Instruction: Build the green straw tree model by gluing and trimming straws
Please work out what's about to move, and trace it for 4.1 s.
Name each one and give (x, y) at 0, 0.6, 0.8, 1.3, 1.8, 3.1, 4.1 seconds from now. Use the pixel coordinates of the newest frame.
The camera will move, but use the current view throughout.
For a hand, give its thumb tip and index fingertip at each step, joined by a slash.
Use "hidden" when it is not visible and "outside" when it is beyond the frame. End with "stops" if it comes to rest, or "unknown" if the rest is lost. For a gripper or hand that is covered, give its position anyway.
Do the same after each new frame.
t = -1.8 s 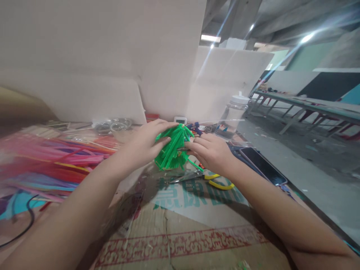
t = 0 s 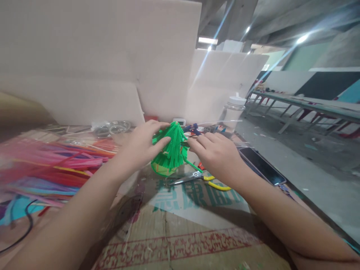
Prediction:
left hand: (170, 137)/(171, 127) (165, 135)/(169, 125) (165, 136)/(171, 127) (169, 138)/(176, 129) (166, 137)/(172, 128) (164, 136)/(171, 127) (174, 143)/(178, 131)
right hand: (193, 149)/(189, 144) (191, 147)/(191, 144) (190, 150)/(190, 147) (195, 153)/(192, 152) (188, 152)/(189, 148) (192, 145)/(191, 140) (188, 148)/(186, 142)

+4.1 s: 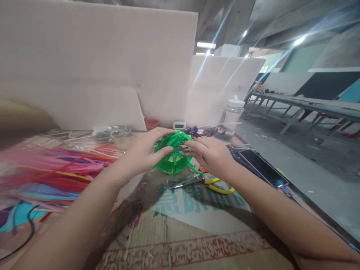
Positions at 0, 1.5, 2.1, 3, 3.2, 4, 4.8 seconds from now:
small metal snips: (187, 149) (196, 142) (195, 143) (195, 142) (199, 140) (194, 147) (192, 153)
left hand: (173, 147)/(177, 134) (173, 146)/(179, 134) (175, 148)/(180, 136) (176, 149)/(182, 136) (175, 148)/(181, 135) (162, 139)/(168, 126) (166, 136)/(165, 133)
right hand: (188, 151)/(185, 145) (195, 143)/(192, 137) (195, 144)/(191, 138) (196, 143)/(192, 138) (198, 142)/(193, 136) (187, 148)/(186, 147) (184, 158)/(185, 150)

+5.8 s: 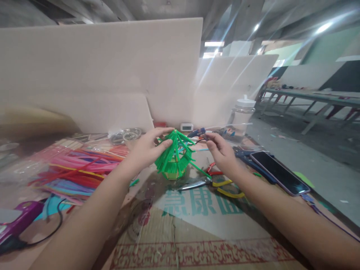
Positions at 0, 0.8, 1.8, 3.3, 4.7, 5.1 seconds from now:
small metal snips: (202, 140) (195, 153) (191, 158) (204, 147) (196, 155) (198, 152)
left hand: (173, 140)/(175, 130) (180, 145)/(184, 134) (181, 145)/(183, 134) (166, 154)/(162, 154) (160, 154)/(158, 158) (161, 156)/(159, 156)
right hand: (206, 143)/(202, 139) (194, 156)/(194, 151) (192, 161)/(191, 155) (204, 150)/(202, 147) (192, 158)/(190, 155) (201, 157)/(200, 156)

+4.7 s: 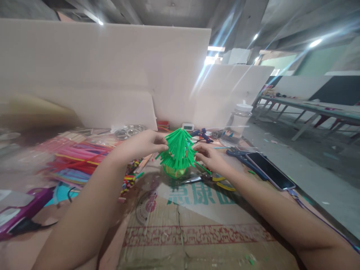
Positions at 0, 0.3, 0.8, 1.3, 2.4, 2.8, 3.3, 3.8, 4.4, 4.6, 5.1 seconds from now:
small metal snips: (198, 152) (200, 150) (210, 157) (209, 147) (193, 142) (192, 142) (194, 142) (191, 145) stops
right hand: (194, 154)/(192, 152) (202, 154)/(202, 154) (208, 160)/(206, 158) (212, 150)/(209, 150) (199, 139)/(192, 138) (200, 139)/(192, 140) (201, 140)/(192, 140) (198, 141)/(191, 141) stops

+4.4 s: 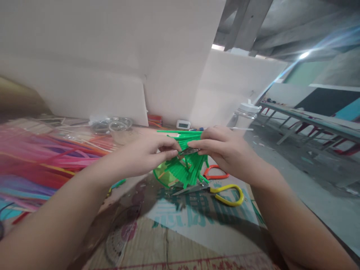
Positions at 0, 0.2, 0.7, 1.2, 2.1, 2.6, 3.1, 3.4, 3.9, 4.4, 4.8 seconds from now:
green straw tree model: (180, 160) (180, 160) (180, 160) (183, 162) (183, 162) (196, 171) (224, 188) (221, 183) (193, 150) (194, 152) (187, 155)
small metal snips: (190, 151) (189, 150) (188, 151) (197, 148) (198, 147) (191, 146) (206, 124) (217, 116) (217, 114) (217, 114) (199, 123)
left hand: (179, 153)/(177, 159) (179, 152)/(177, 159) (177, 151)/(178, 159) (178, 153)/(179, 158) (179, 152)/(178, 158) (184, 163)/(178, 163) (213, 187)/(220, 159) (203, 177)/(210, 162) (178, 152)/(176, 135) (180, 163)/(178, 160) (169, 142)/(168, 143)
right hand: (200, 148)/(190, 148) (200, 150)/(189, 147) (201, 149)/(188, 148) (206, 149)/(193, 144) (208, 148)/(193, 141) (202, 147)/(189, 142) (206, 131)/(199, 121) (219, 123)/(210, 111) (219, 120)/(213, 121) (217, 118)/(210, 119) (200, 132)/(196, 124)

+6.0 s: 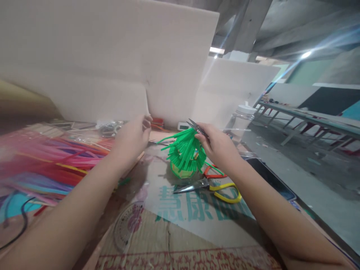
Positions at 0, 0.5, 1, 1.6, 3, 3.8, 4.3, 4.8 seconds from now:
green straw tree model: (185, 153) (189, 155) (192, 157) stops
small metal snips: (196, 127) (200, 128) (203, 143) (201, 144) (202, 145) (200, 146) stops
left hand: (152, 125)/(152, 125) (180, 145)/(177, 152) (185, 147)/(182, 153) stops
right hand: (196, 135)/(193, 125) (204, 135)/(196, 126) (212, 141)/(196, 139) (214, 141)/(198, 141) (215, 141)/(199, 141) (208, 144)/(195, 143) stops

